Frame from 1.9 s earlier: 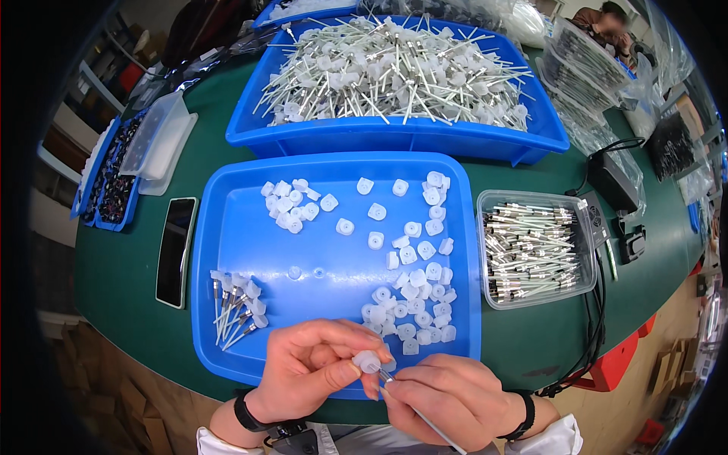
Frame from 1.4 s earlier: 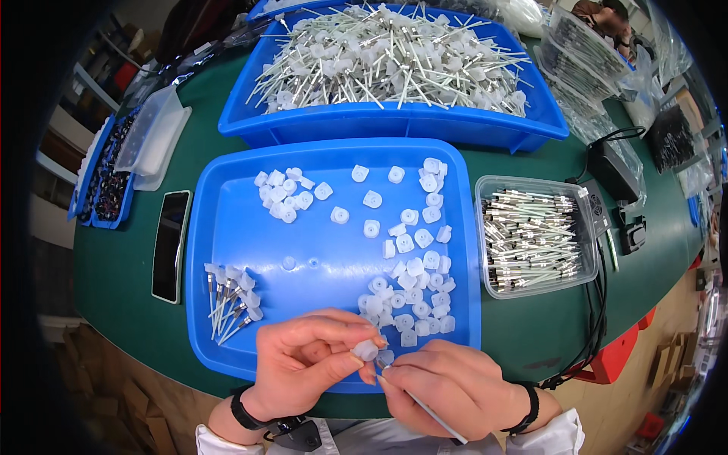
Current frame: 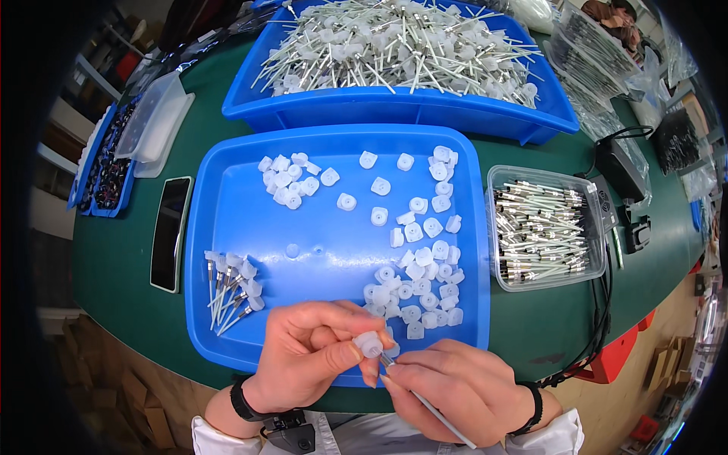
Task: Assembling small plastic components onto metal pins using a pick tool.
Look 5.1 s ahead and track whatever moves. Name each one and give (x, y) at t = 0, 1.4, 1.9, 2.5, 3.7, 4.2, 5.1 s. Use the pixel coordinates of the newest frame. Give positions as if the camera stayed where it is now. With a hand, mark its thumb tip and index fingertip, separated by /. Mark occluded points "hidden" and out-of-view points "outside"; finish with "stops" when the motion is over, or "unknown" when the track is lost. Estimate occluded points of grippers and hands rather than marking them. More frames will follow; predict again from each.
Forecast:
translucent white plastic cap: (369, 344) (383, 348) (387, 380) (389, 365) (416, 383) (413, 412) (374, 348)
white-sleeved metal pin: (428, 404) (404, 360) (403, 386) hidden hidden hidden (389, 368)
left hand: (357, 348)/(375, 319) (375, 364)/(384, 332) (382, 389)/(391, 367) (394, 377)/(397, 352) (402, 386)/(404, 372) (403, 411)/(408, 398) (373, 363)/(386, 331)
right hand: (394, 375)/(397, 363) (409, 365)/(418, 353) (412, 391)/(414, 379) (389, 371)/(384, 347) (411, 401)/(432, 378) (433, 412)/(421, 397) (390, 393)/(384, 373)

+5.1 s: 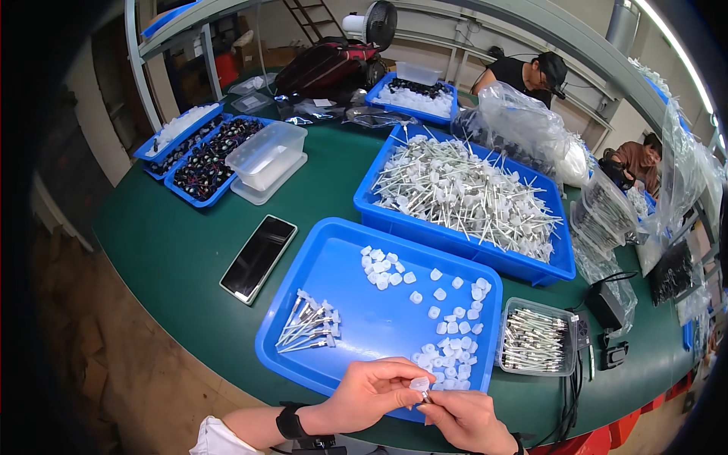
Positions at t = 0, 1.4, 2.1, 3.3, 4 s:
bunch of capped pins: (309, 323) (318, 316) (317, 265) hidden hidden
left hand: (417, 393)/(430, 375) (308, 342)/(300, 317) (319, 284)/(317, 260) (351, 381)/(362, 363) (397, 376)/(407, 361)
right hand: (423, 415)/(424, 400) (479, 420)/(483, 405) (501, 412)/(504, 404) (529, 355)/(529, 343) (523, 355)/(523, 348)

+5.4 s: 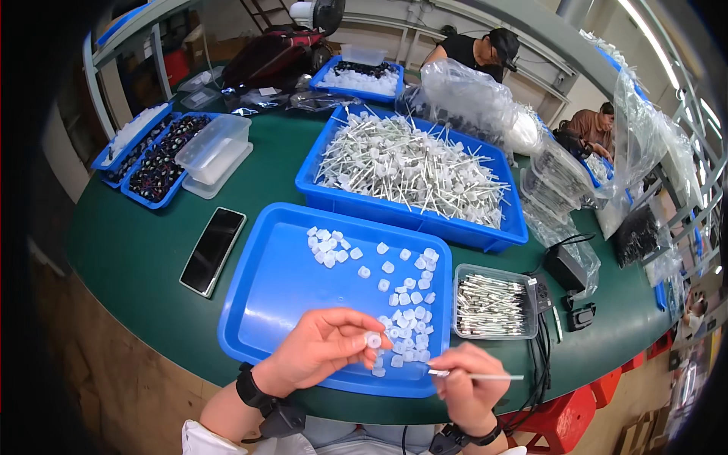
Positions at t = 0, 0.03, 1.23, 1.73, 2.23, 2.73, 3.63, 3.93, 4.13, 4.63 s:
translucent white plastic cap: (373, 340) (374, 343) (378, 372) (371, 372) (370, 370) (370, 369) (370, 365) (370, 363) (372, 362) (375, 360)
white-sleeved metal pin: (473, 375) (469, 381) (428, 394) (390, 386) (388, 382) (392, 377) (391, 375) (401, 392) stops
left hand: (364, 339)/(382, 325) (363, 342)/(382, 329) (373, 374)/(385, 359) (362, 376)/(377, 360) (363, 373)/(374, 357) (361, 371)/(374, 354) (362, 369)/(372, 353) (361, 367)/(373, 351) (362, 364)/(375, 348) (367, 362)/(380, 349)
right hand: (441, 370)/(435, 364) (434, 371)/(430, 367) (399, 394)/(408, 384) (391, 397)/(397, 383) (395, 391)/(396, 378) (397, 384)/(402, 376) (390, 381)/(402, 372) (387, 378)/(398, 372) stops

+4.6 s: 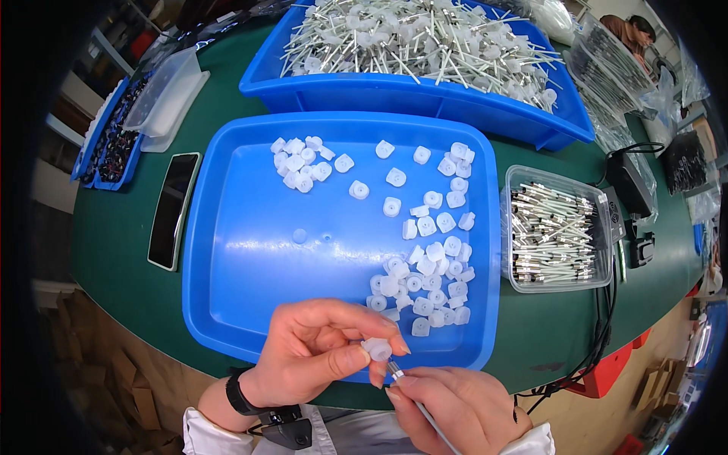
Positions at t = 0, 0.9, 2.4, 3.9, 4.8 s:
translucent white plastic cap: (377, 348) (376, 351) (378, 344) (383, 381) (378, 380)
white-sleeved metal pin: (423, 411) (437, 406) (432, 405) (415, 382) hidden
left hand: (362, 353)/(384, 327) (378, 356)/(389, 332) (372, 351)/(385, 321) (385, 384)/(393, 356) (401, 394)/(416, 354)
right hand: (397, 371)/(415, 373) (406, 375)/(415, 369) (403, 368)/(415, 371) (415, 388)/(422, 376) (399, 385)/(400, 365)

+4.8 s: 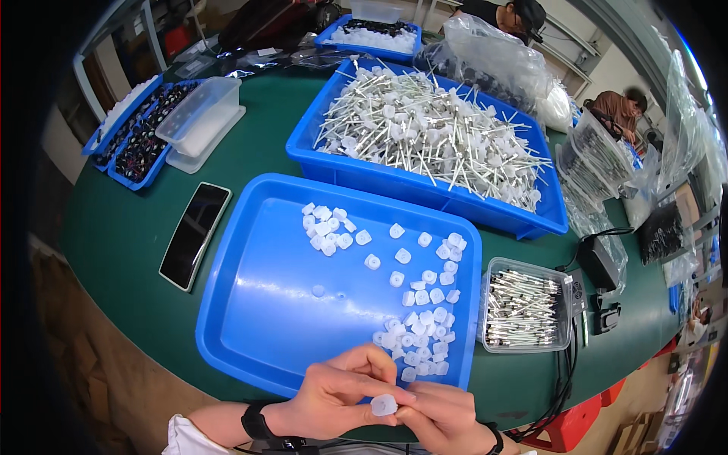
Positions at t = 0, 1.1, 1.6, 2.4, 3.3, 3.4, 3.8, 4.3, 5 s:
translucent white plastic cap: (383, 405) (396, 420) (354, 375) hidden (264, 305) stops
translucent white plastic cap: (372, 262) (372, 262) (372, 262) (372, 262) (375, 365) (366, 357) (374, 378) (380, 387) (378, 385)
white-sleeved metal pin: hidden hidden hidden hidden (474, 414) (486, 409) (470, 401) (447, 421) (396, 404)
left hand: (396, 419)/(413, 387) (381, 408)/(391, 404) (346, 376)/(349, 367) (328, 309)/(331, 289) (360, 364)/(386, 347) (355, 357)/(381, 341) (370, 382)/(393, 363) (367, 390)/(392, 370) (361, 391)/(385, 370)
right hand: (391, 415)/(394, 399) (407, 416)/(408, 405) (466, 371)/(465, 363) (503, 310)/(504, 308) (468, 400)/(432, 387) (474, 423)/(445, 392) (430, 398)/(424, 384) (413, 416)/(421, 408) (400, 415)/(411, 404)

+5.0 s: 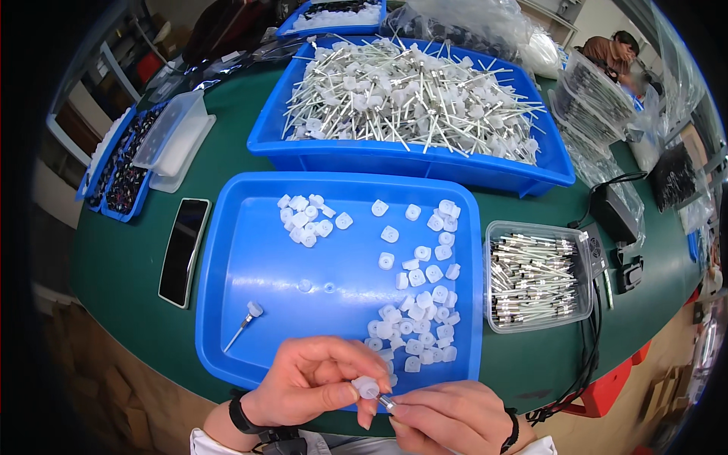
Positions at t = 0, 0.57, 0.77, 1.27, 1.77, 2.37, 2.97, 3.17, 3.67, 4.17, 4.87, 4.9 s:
translucent white plastic cap: (365, 387) (368, 383) (369, 380) (368, 380) (367, 377) (360, 369) (375, 376) (376, 385) (378, 399) (379, 410) (389, 407) (389, 408)
white-sleeved metal pin: (390, 405) (389, 405) (389, 402) (388, 399) (413, 422) (419, 404) (396, 386) (396, 395) (400, 403) hidden hidden hidden
left hand: (352, 392)/(377, 368) (351, 388)/(370, 367) (352, 387)/(369, 364) (357, 387)/(373, 363) (362, 382)/(380, 361) (360, 376)/(372, 348) (369, 387)/(379, 363) (368, 396)/(379, 376) (374, 410)/(389, 385) (377, 398)/(389, 387) stops
right hand: (398, 415)/(403, 406) (399, 412)/(405, 405) (395, 411)/(407, 404) (395, 404)/(404, 398) (396, 399)/(403, 393) (392, 413)/(406, 371) (400, 396)/(408, 382) (401, 400)/(408, 391) (399, 408)/(404, 399) (401, 402)/(410, 388) (397, 409)/(405, 394) (397, 409)/(404, 394)

